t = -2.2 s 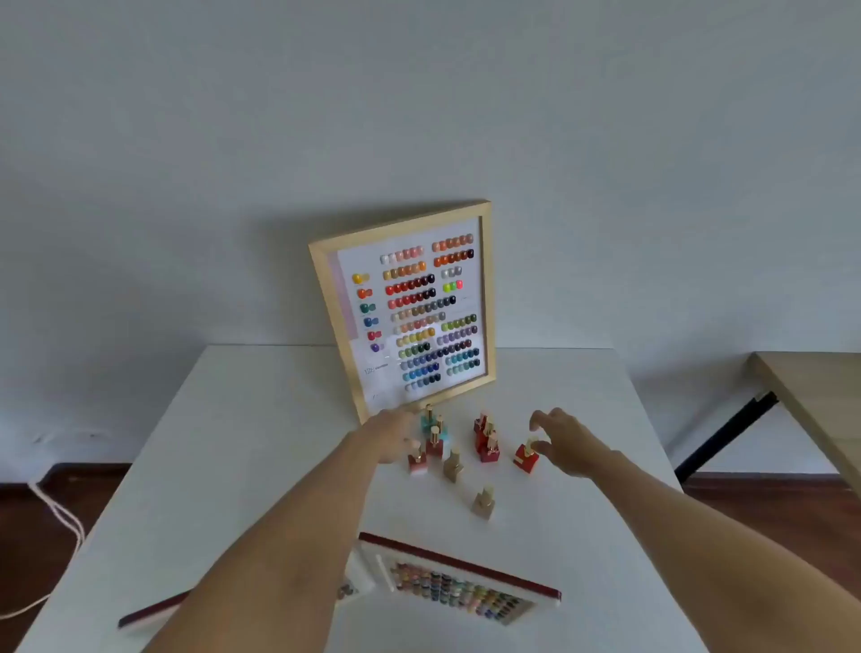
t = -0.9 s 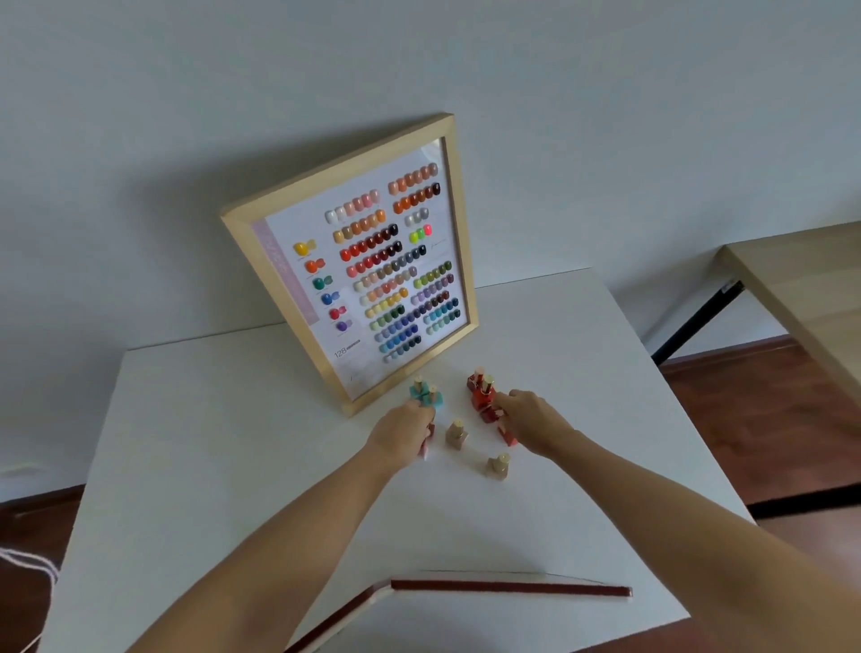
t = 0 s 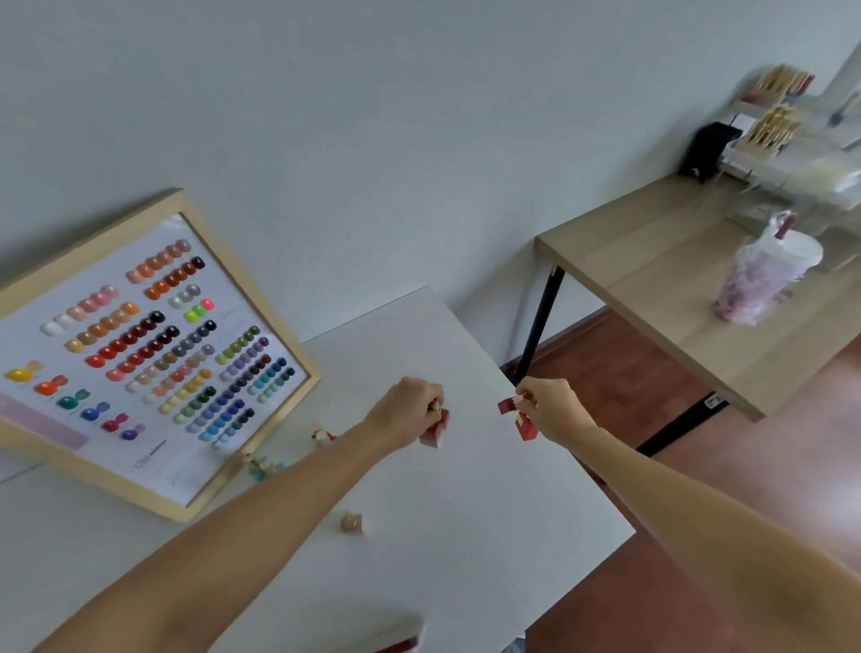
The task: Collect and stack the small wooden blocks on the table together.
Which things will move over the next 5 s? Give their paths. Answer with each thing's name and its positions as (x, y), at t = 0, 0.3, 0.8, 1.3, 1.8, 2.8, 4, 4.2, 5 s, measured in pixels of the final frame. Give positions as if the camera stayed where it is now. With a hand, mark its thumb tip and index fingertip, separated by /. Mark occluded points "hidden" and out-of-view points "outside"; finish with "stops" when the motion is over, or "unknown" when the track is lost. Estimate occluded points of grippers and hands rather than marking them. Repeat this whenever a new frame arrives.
pair of pink nail polish bottles: (435, 427) (479, 410) (483, 397) stops
orange-red nail polish bottle: (526, 427) (520, 412) (504, 402) stops
dark red nail polish bottle: (507, 405) (501, 394) (492, 387) stops
pair of teal nail polish bottles: (264, 469) (264, 469) (264, 469) (264, 469) (264, 469) (285, 472) (485, 443) (492, 435) (493, 420)
orange-red nail polish bottle: (334, 448) (334, 448) (334, 448) (334, 448) (334, 448) (330, 452) (530, 442) (529, 439) (524, 426)
dark red nail polish bottle: (323, 436) (323, 436) (323, 436) (323, 436) (323, 436) (321, 438) (521, 424) (520, 422) (514, 414)
left hand: (429, 408)/(432, 410) (464, 393)/(477, 402) (479, 387)/(477, 390) (471, 407)/(455, 370) (273, 439)/(268, 407) (275, 463)/(271, 455) (484, 429)/(492, 420) (491, 428)/(499, 415) (476, 425)/(483, 402)
right hand: (522, 397)/(519, 398) (520, 382)/(513, 383) (505, 387)/(495, 372) (510, 399)/(504, 373) (376, 413)/(374, 387) (318, 431)/(322, 432) (530, 416)/(526, 412) (529, 414)/(524, 408) (525, 420)/(521, 393)

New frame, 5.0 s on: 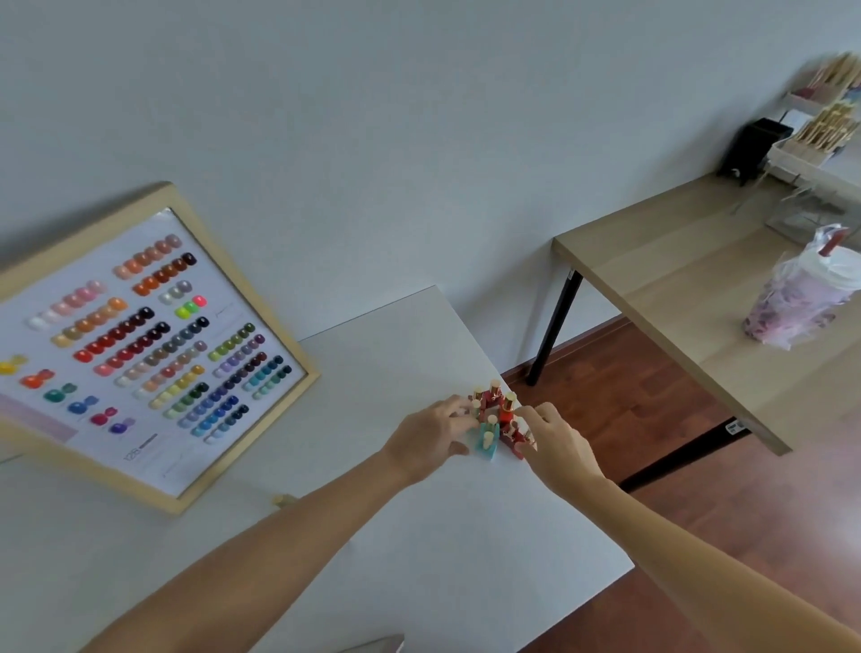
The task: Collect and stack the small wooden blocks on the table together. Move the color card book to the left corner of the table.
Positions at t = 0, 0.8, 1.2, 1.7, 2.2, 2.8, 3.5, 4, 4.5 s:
beige nail polish bottle: (284, 501) (283, 513) (293, 511) (411, 495) (497, 475) (507, 465) hidden hidden hidden
beige nail polish bottle: hidden (322, 536) (339, 533) (474, 507) (547, 481) (548, 467) (530, 551) outside outside
color card book with dark red cover: (373, 645) (373, 645) (373, 645) (373, 645) (373, 645) (373, 645) (373, 645) outside outside
left hand: (465, 443)/(474, 418) (262, 521)/(280, 496) (280, 500)/(288, 496) (406, 479)/(408, 472) (510, 463)/(497, 455) (516, 446)/(511, 427) (349, 500)/(338, 456) outside outside
right hand: (518, 439)/(516, 410) (316, 535)/(314, 513) (342, 518)/(341, 512) (482, 493)/(476, 487) (552, 474)/(546, 466) (545, 462)/(540, 447) (451, 495)/(451, 478) outside outside

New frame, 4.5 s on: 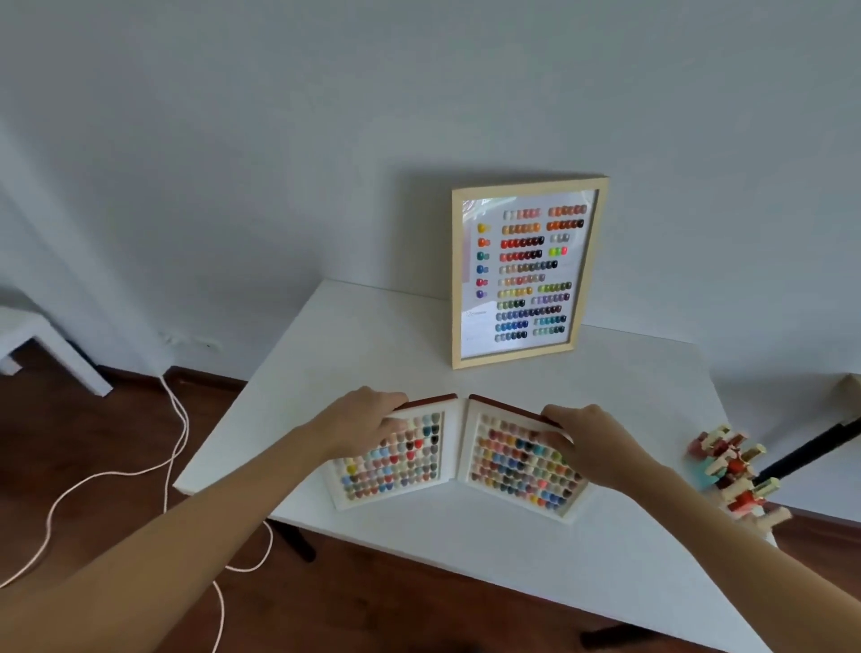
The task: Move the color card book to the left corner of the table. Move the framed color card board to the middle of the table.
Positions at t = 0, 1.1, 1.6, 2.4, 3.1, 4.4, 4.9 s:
color card book with dark red cover: (457, 446) (304, 347) (303, 344) (372, 366) stops
left hand: (405, 420)/(404, 416) (247, 311)/(240, 319) (250, 307)/(244, 312) (449, 279)/(443, 254) (474, 299)/(458, 254) (466, 270)/(455, 227) (472, 271)/(460, 226)
right hand: (538, 430)/(538, 427) (327, 291)/(331, 293) (322, 285)/(329, 286) (523, 276)/(522, 273) (580, 284)/(596, 248) (577, 302)/(594, 262) (578, 306)/(595, 260)

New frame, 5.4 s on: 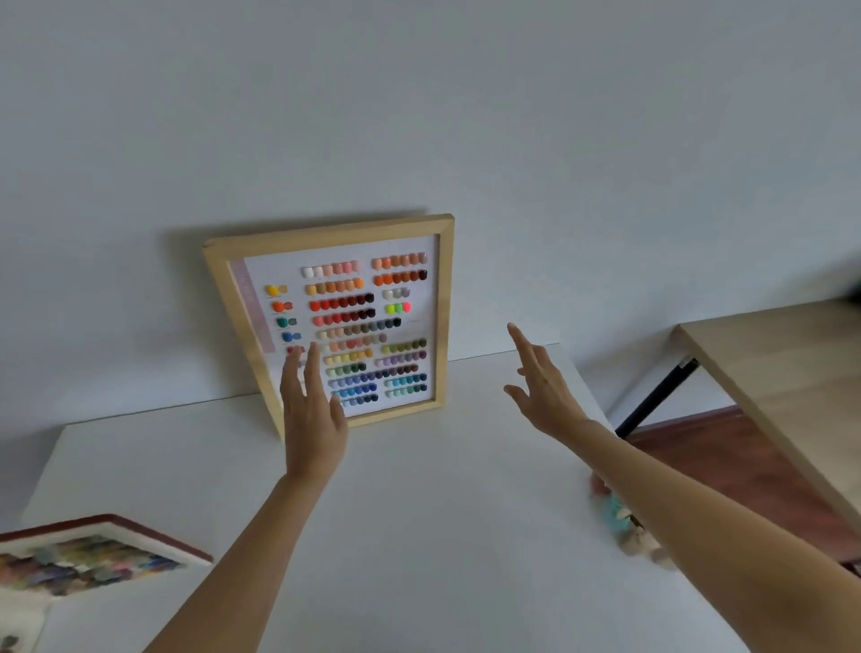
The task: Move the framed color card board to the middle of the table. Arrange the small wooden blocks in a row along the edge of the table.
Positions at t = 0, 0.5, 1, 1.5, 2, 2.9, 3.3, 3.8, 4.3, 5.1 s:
pair of pink nail polish bottles: hidden (610, 477) (610, 477) (613, 479) (600, 489) (599, 494) (593, 490) (569, 432) (574, 413) (564, 386)
orange-red nail polish bottle: hidden (644, 489) (644, 489) (649, 491) (664, 508) (659, 510) (674, 501) (623, 411) (594, 407) (578, 380)
orange-red nail polish bottle: hidden (663, 528) (663, 528) (663, 528) (663, 528) (664, 525) (680, 517) (625, 422) (597, 419) (579, 392)
left hand: (337, 396)/(317, 346) (528, 444)/(537, 404) (622, 479)/(638, 444) (619, 476)/(626, 468) (600, 478)/(603, 479) (591, 487)/(604, 480) (590, 487)/(592, 479) (562, 427)/(564, 423) (568, 418)/(578, 383) (568, 396)/(556, 383)
right hand: (509, 387)/(514, 324) (697, 449)/(688, 422) (699, 484)/(678, 463) (668, 485)/(652, 472) (677, 499)/(666, 490) (665, 540)/(647, 504) (678, 531)/(668, 503) (622, 430)/(620, 411) (597, 429)/(594, 413) (581, 396)/(578, 372)

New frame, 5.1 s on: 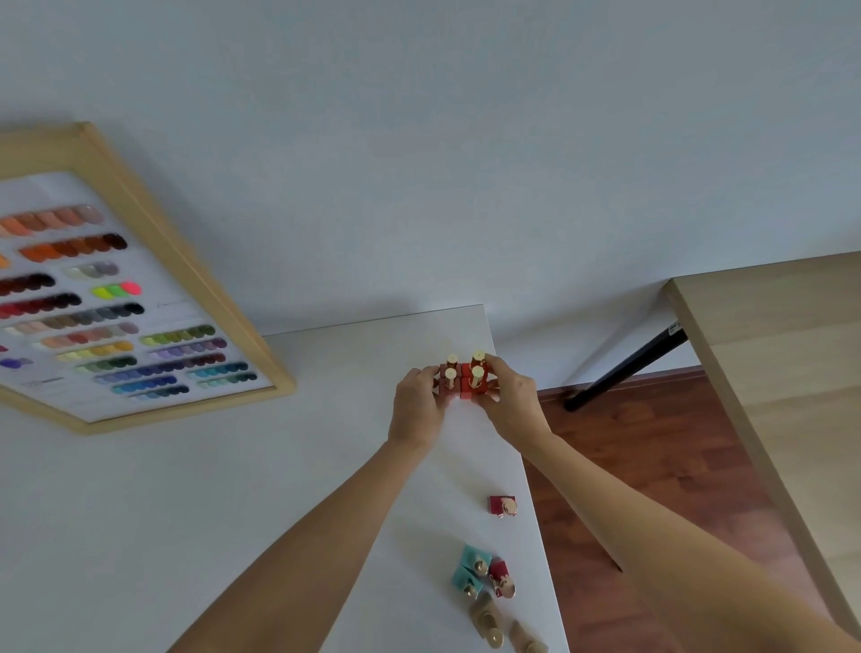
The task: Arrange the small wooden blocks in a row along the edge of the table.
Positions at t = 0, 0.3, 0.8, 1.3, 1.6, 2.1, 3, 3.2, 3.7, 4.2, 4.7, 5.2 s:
pair of pink nail polish bottles: (449, 378) (450, 333) (446, 308) stops
orange-red nail polish bottle: (472, 370) (471, 326) (465, 299) stops
dark red nail polish bottle: (502, 505) (502, 505) (502, 505) (502, 505) (502, 505) (494, 507) (433, 519) (436, 515) (429, 511) (397, 481) (394, 384) (396, 351)
pair of teal nail polish bottles: (472, 571) (472, 571) (472, 571) (472, 571) (472, 571) (472, 571) (472, 571) (472, 571) (475, 566) (463, 498) (439, 382) (426, 335)
orange-red nail polish bottle: (472, 385) (473, 340) (468, 314) stops
dark red nail polish bottle: (500, 576) (500, 576) (500, 576) (500, 576) (500, 576) (503, 583) (448, 508) (448, 503) (432, 495) (399, 465) (393, 370) (391, 336)
left hand: (455, 391)/(445, 369) (456, 344)/(449, 335) (445, 323)/(441, 323) (445, 425)/(442, 398) (493, 517)/(502, 474) (499, 507)/(502, 489) (418, 530)/(433, 475) (414, 521)/(448, 473) (428, 525)/(434, 486) (401, 496)/(400, 457) (398, 396)/(390, 360) (410, 368)/(390, 333)
right hand: (474, 392)/(478, 355) (474, 347)/(476, 323) (472, 323)/(468, 307) (524, 426)/(518, 416) (532, 576)/(533, 563) (507, 586)/(509, 569) (459, 506)/(450, 484) (516, 529)/(489, 511) (457, 617)/(463, 533) (456, 526)/(461, 494) (434, 401)/(435, 369) (429, 353)/(431, 320)

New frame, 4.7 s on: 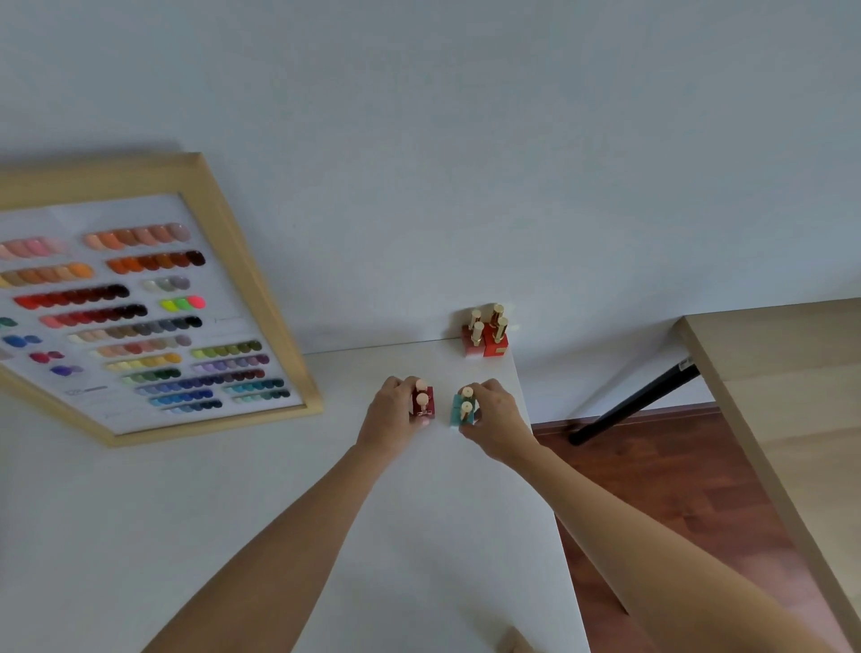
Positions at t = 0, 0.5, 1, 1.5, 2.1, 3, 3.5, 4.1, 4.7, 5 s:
dark red nail polish bottle: (422, 407) (423, 375) (433, 361) (436, 345) stops
pair of teal nail polish bottles: (465, 407) (453, 360) (453, 350) (456, 340) stops
dark red nail polish bottle: (422, 393) (421, 360) (427, 347) (434, 333) stops
beige nail polish bottle: (514, 642) (514, 642) (514, 642) (514, 642) (514, 642) (514, 636) (524, 650) (462, 598) (394, 392) (394, 353)
beige nail polish bottle: outside outside outside outside outside outside outside (481, 621) (412, 398) (410, 359)
left hand: (426, 419)/(419, 383) (437, 392)/(418, 357) (457, 370)/(425, 356) (451, 360)/(433, 348) (452, 435)/(440, 407) (520, 652)/(520, 634) outside/(533, 644) (486, 637)/(470, 593) (420, 409)/(402, 394) (411, 375)/(399, 362)
right hand: (462, 424)/(462, 394) (457, 378)/(459, 346) (501, 378)/(515, 357) (504, 355)/(495, 342) (534, 423)/(531, 392) outside outside (533, 551)/(522, 523) (446, 483)/(464, 437) (445, 485)/(464, 439)

